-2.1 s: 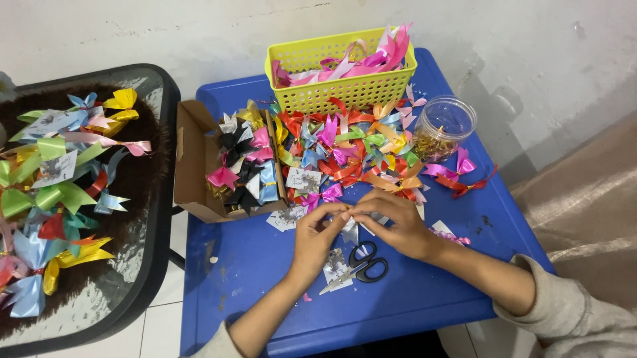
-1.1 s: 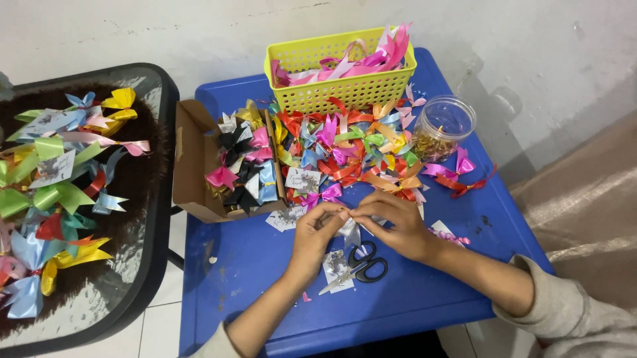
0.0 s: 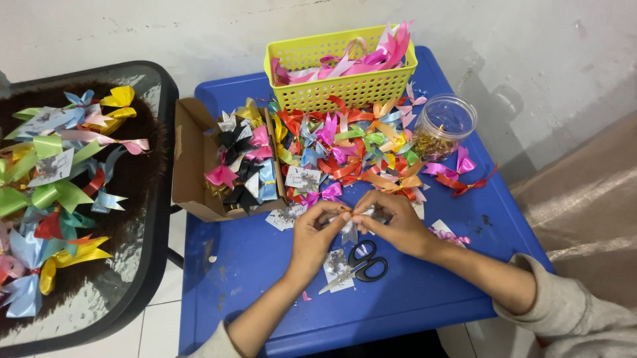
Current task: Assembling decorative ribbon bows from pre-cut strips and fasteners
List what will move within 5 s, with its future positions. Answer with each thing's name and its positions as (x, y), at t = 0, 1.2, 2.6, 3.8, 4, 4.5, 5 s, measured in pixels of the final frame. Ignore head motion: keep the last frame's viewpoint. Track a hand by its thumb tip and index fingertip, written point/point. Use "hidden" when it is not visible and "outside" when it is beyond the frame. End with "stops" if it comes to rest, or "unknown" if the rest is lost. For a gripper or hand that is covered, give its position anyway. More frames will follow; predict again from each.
white ribbon bow with gold twist tie: (351, 220) (352, 217) (348, 219) (351, 214) (352, 213) (333, 205) (331, 203)
left hand: (350, 216)/(348, 209) (349, 218)/(347, 213) (349, 215)/(349, 212) (356, 220)/(349, 213) (352, 218)/(350, 214) (333, 206)/(332, 204) (328, 205)/(327, 203)
right hand: (357, 218)/(354, 215) (356, 217)/(349, 211) (353, 223)/(352, 222) (357, 223)/(357, 204) (356, 222)/(356, 198) (375, 196)/(372, 191) (382, 199)/(376, 197)

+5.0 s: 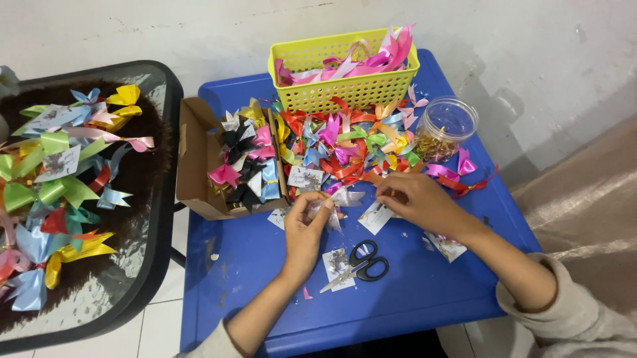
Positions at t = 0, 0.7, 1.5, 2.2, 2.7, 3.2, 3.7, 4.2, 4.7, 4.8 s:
white ribbon bow with gold twist tie: (333, 202) (333, 201) (337, 204) (338, 205) (339, 207) (349, 214) (355, 219) stops
small printed paper tag: (418, 209) (418, 209) (418, 209) (409, 207) (411, 209) (375, 179) (360, 201) stops
left hand: (331, 204)/(329, 202) (330, 203)/(328, 203) (336, 208)/(335, 203) (337, 208)/(336, 205) (338, 210)/(338, 205) (351, 219)/(348, 206) (356, 223)/(337, 195) (358, 223)/(343, 201) stops
right hand: (384, 198)/(378, 196) (361, 236)/(363, 234) (443, 237)/(446, 235) (412, 219)/(411, 197) (415, 220)/(412, 198) (383, 182)/(374, 180) (368, 199)/(359, 200) stops

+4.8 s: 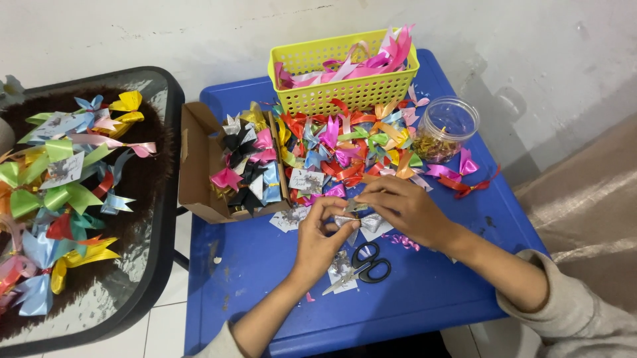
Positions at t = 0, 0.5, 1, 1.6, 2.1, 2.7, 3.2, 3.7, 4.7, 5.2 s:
small printed paper tag: (358, 206) (356, 210) (357, 209) (360, 214) (362, 224) (361, 228) (363, 228) (363, 230) (361, 232) (362, 236)
left hand: (358, 225)/(345, 205) (353, 220)/(340, 203) (350, 219)/(340, 213) (349, 214)/(342, 214) (350, 215)/(342, 214) (354, 217)/(342, 206) (355, 219)/(351, 212) (357, 223)/(352, 214) (356, 224)/(352, 216) (358, 227)/(356, 218)
right hand: (370, 202)/(359, 203) (366, 208)/(359, 211) (369, 205)/(361, 208) (368, 209)/(362, 216) (370, 213)/(363, 223) (367, 218)/(359, 217) (366, 215)/(359, 209) (367, 215)/(359, 213) stops

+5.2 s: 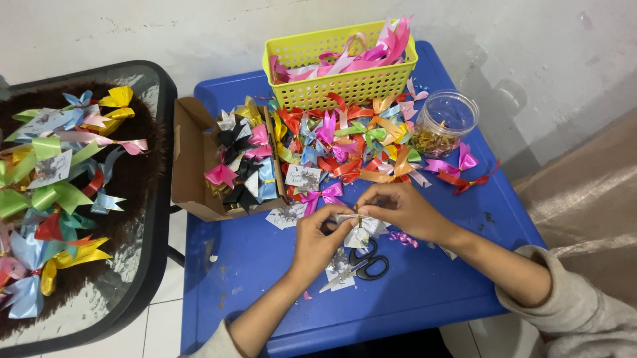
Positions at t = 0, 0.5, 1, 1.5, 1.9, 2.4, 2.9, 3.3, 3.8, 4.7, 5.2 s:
right hand: (361, 212)/(358, 212) (362, 211)/(359, 211) (361, 219)/(360, 215) (360, 216)/(360, 211) (358, 217)/(357, 213) (359, 215)/(354, 217) (359, 220)/(357, 223) (357, 215)/(353, 217) (356, 228)/(356, 216) stops

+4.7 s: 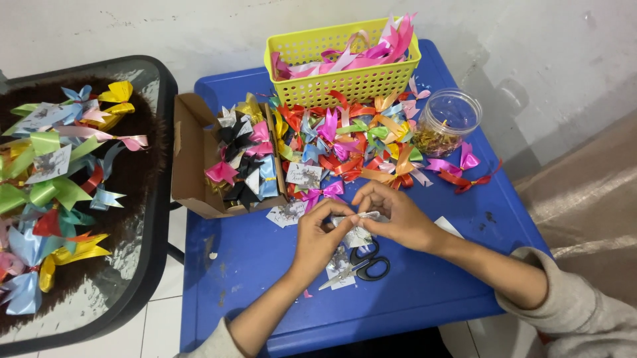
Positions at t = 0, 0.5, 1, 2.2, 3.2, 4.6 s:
white ribbon bow with gold twist tie: (355, 219) (356, 220) (355, 218) (327, 199) (263, 178) (263, 178)
small printed paper tag: (357, 235) (357, 235) (356, 232) (327, 207) hidden hidden
left hand: (358, 219)/(353, 217) (350, 218)/(351, 219) (354, 216)/(352, 217) (323, 200)/(326, 194) (272, 165)/(281, 162) (309, 166)/(308, 154)
right hand: (361, 226)/(355, 204) (360, 226)/(355, 204) (358, 224)/(353, 196) (334, 202)/(332, 194) (351, 213)/(345, 210) (350, 216)/(345, 219)

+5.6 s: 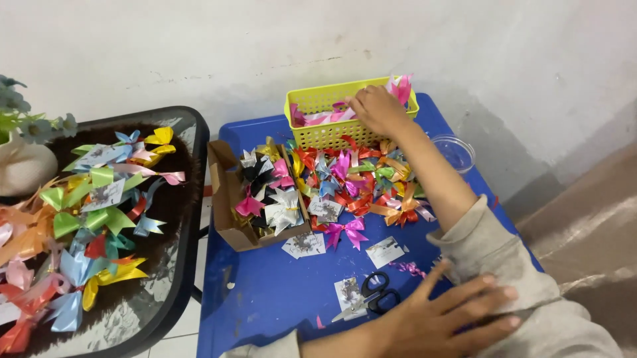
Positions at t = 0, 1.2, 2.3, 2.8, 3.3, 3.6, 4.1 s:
pink ribbon strip: hidden (359, 104) (370, 229) (374, 248) (366, 228) (346, 216) (362, 234)
left hand: (484, 341)/(514, 318) (414, 309)/(428, 283) (346, 227)/(350, 243) (367, 240)/(368, 227) (341, 228)/(349, 232) (322, 223)/(329, 221) (357, 236)/(361, 233)
right hand: (350, 98)/(360, 109) (371, 103)/(361, 83) (384, 228)/(384, 229) (386, 250)/(387, 247) (394, 232)/(394, 231) (395, 236)/(393, 232) (389, 251)/(384, 249)

